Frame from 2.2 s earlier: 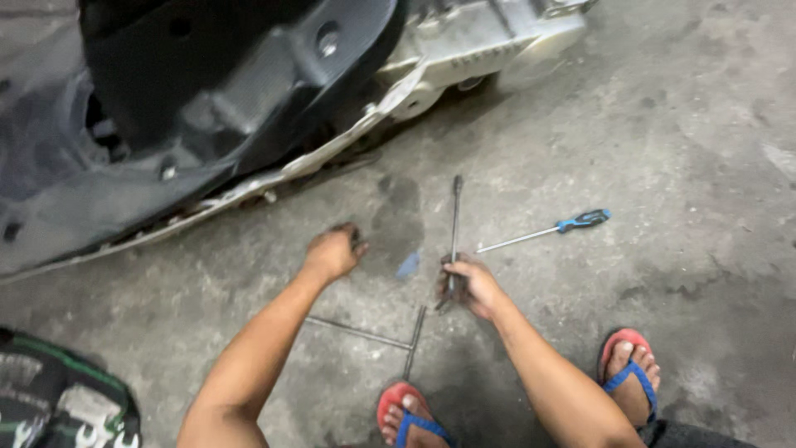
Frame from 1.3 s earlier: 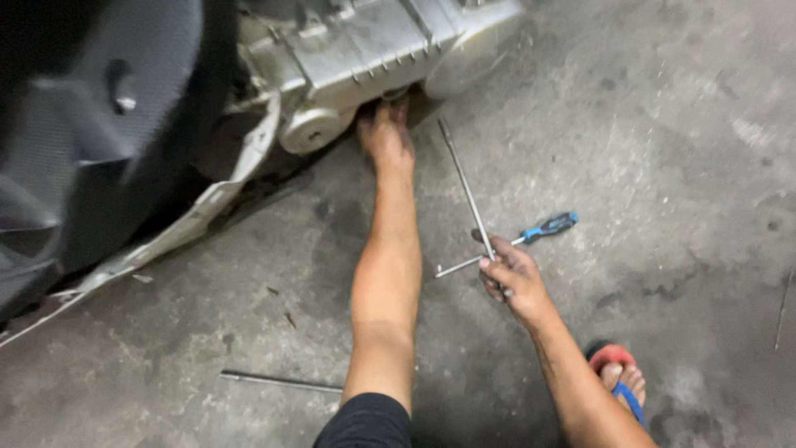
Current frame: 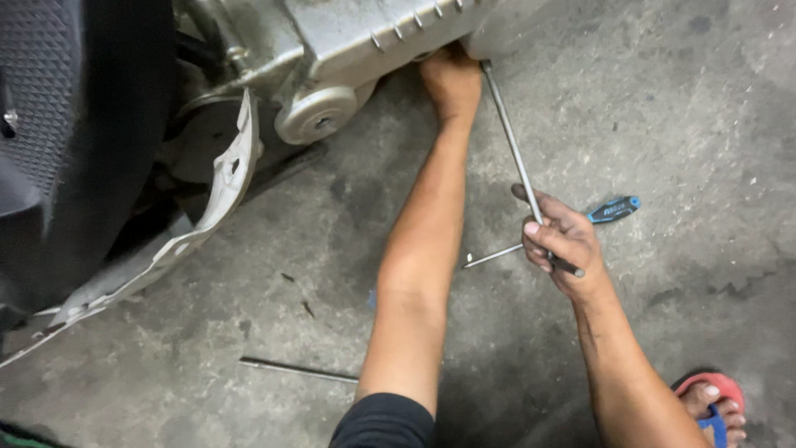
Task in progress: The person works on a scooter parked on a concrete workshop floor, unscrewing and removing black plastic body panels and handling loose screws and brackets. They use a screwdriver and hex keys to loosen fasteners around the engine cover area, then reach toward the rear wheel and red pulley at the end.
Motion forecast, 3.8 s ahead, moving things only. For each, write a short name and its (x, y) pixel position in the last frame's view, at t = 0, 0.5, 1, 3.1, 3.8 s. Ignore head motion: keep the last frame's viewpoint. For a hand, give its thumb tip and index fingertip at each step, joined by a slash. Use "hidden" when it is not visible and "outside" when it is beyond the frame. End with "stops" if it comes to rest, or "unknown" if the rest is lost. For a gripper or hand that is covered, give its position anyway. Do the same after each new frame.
silver T-handle socket wrench: (517, 157) (521, 159) (507, 242) (523, 247) (402, 203)
left hand: (468, 20)/(456, 8) (406, 56)/(392, 42) (382, 81)/(381, 72) (375, 93)/(362, 73) (330, 132)/(331, 119)
right hand: (530, 227)/(516, 191) (535, 231)/(520, 194) (501, 287)/(500, 250) (530, 294)/(505, 269) (455, 274)/(429, 236)

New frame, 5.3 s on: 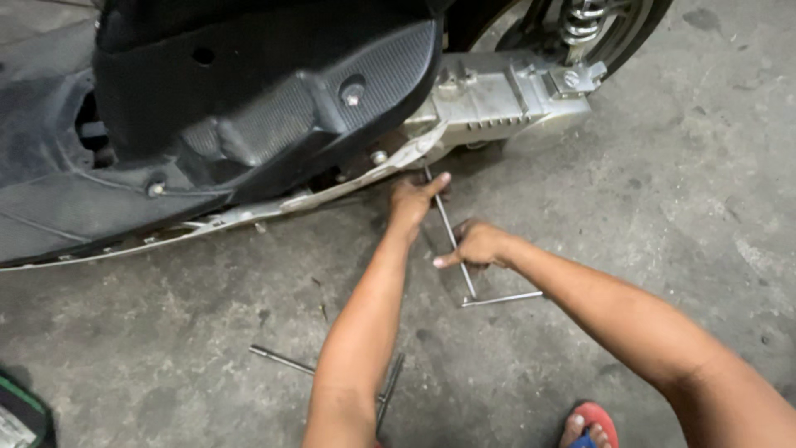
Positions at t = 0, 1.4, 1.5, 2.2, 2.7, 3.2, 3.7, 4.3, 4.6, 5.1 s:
silver T-handle socket wrench: (450, 233) (455, 228) (455, 231) (456, 233) (450, 233) (454, 237) (462, 283) (516, 293) stops
left hand: (449, 173)/(446, 179) (410, 125)/(421, 118) (410, 125)/(421, 117) (413, 133)/(421, 124) (410, 133)/(421, 123) (410, 143)/(431, 141) (375, 230)/(381, 228) (322, 268)/(313, 271) (356, 166)/(318, 167) (336, 142)/(314, 139)
right hand: (439, 260)/(448, 259) (437, 228)/(436, 225) (438, 229)/(436, 227) (442, 228)/(447, 233) (429, 236)/(436, 236) (447, 253)/(452, 243) (499, 315)/(485, 297) (497, 242)/(498, 230) (602, 94)/(547, 109) (597, 85)/(543, 94)

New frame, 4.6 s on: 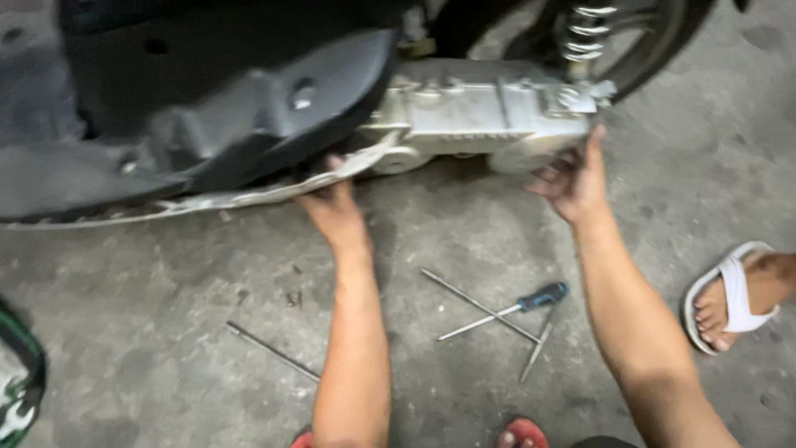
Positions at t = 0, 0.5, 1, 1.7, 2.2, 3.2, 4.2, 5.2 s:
silver T-handle socket wrench: (483, 307) (483, 307) (483, 307) (553, 332) (567, 246) (549, 233) (569, 289) (569, 289)
dark steel T-handle socket wrench: (286, 358) (286, 358) (286, 358) (286, 358) (286, 358) (286, 358) (372, 363) (535, 241)
silver transmission cover: (473, 124) (465, 127) (347, 134) stops
left hand: (336, 166)/(303, 162) (317, 141)/(301, 134) (310, 156)/(308, 152) (500, 170)/(507, 157) (513, 148)/(511, 138) (508, 191)/(501, 190) (413, 367)/(392, 367) (549, 178)/(540, 168)
right hand: (607, 121)/(555, 126) (601, 109)/(549, 111) (561, 152)/(539, 146) (561, 357)/(567, 351) (571, 294)/(576, 295) (545, 295)/(541, 276) (415, 417)/(401, 358) (575, 305)/(558, 270)

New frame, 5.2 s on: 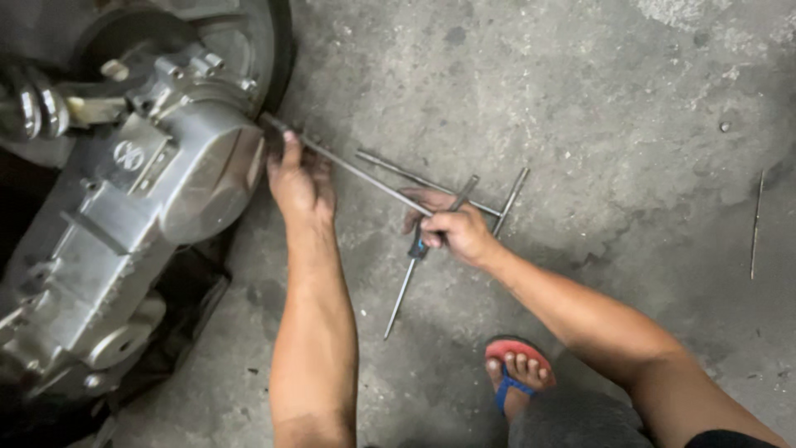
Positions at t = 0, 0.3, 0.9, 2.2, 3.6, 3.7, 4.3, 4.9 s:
dark steel T-handle socket wrench: (361, 173) (343, 171) (346, 179) (347, 171) (359, 161) (361, 152) (528, 126) (483, 122)
left hand: (286, 126)/(279, 115) (270, 123)/(277, 120) (322, 154)/(336, 160) (310, 135)/(303, 121) (245, 99)/(248, 83) (250, 103)/(256, 90) (279, 320)/(282, 316) (248, 391)/(257, 387)
right hand: (423, 223)/(394, 189) (417, 225)/(387, 193) (390, 251)/(367, 201) (346, 228)/(342, 226) (358, 186)/(347, 164) (383, 173)/(365, 158) (466, 148)/(467, 119) (353, 152)/(361, 134)

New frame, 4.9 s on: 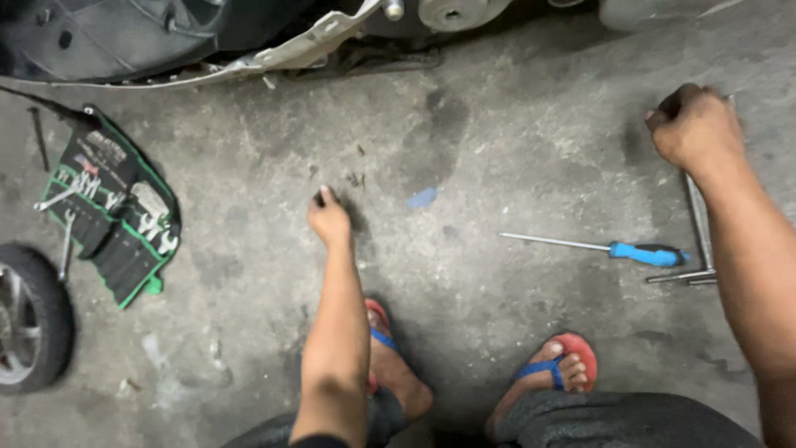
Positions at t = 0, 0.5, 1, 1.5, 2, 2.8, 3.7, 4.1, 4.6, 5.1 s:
dark steel T-handle socket wrench: (706, 205) hidden hidden hidden hidden (755, 193) stops
silver transmission cover: hidden outside outside outside (611, 20) outside outside outside outside outside
left hand: (327, 179)/(329, 183) outside/(372, 21) outside outside (360, 43)/(387, 26) (729, 124)/(689, 133) outside/(792, 136) (645, 245)/(636, 212) (392, 192)/(389, 164) (354, 195)/(359, 170)
right hand: (646, 114)/(666, 109) outside outside outside outside outside outside unknown

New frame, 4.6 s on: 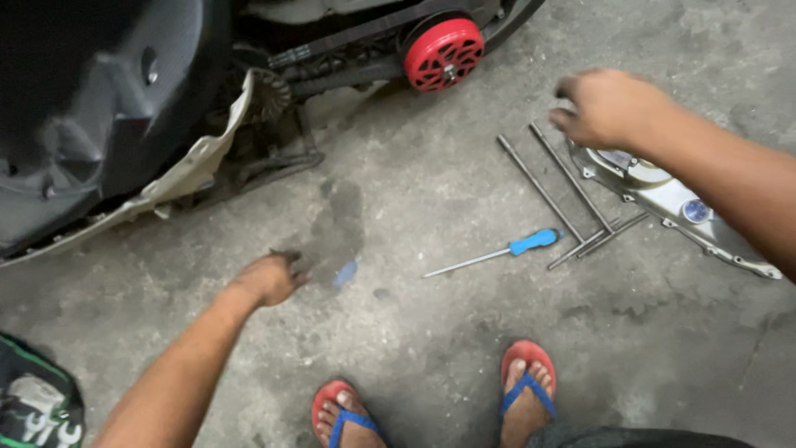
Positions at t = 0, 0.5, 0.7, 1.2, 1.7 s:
left hand: (310, 275)/(300, 252) (275, 290)/(273, 267) (266, 295)/(263, 271) (243, 301)/(240, 278) (247, 311)/(244, 289)
right hand: (555, 119)/(564, 99) (433, 26)/(502, 31) (441, 30)/(501, 34) (503, 61)/(482, 86) (518, 273)/(505, 246)

